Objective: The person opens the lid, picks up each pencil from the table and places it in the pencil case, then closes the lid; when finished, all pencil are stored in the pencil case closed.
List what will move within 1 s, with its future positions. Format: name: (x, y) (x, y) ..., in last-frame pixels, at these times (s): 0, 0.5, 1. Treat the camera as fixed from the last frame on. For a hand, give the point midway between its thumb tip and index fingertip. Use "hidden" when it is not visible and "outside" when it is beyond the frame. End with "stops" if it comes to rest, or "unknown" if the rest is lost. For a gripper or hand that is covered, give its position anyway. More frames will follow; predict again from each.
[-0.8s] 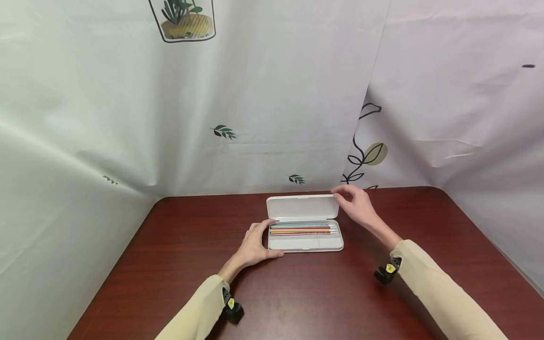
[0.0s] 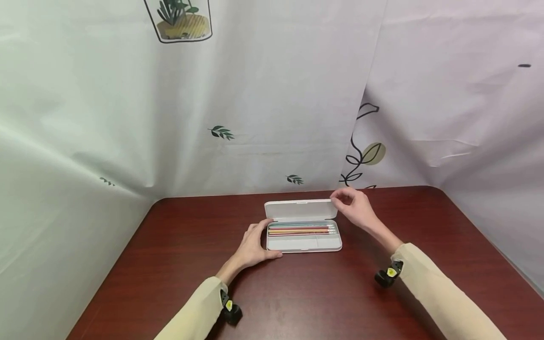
left hand: (274, 239) (265, 233) (261, 210)

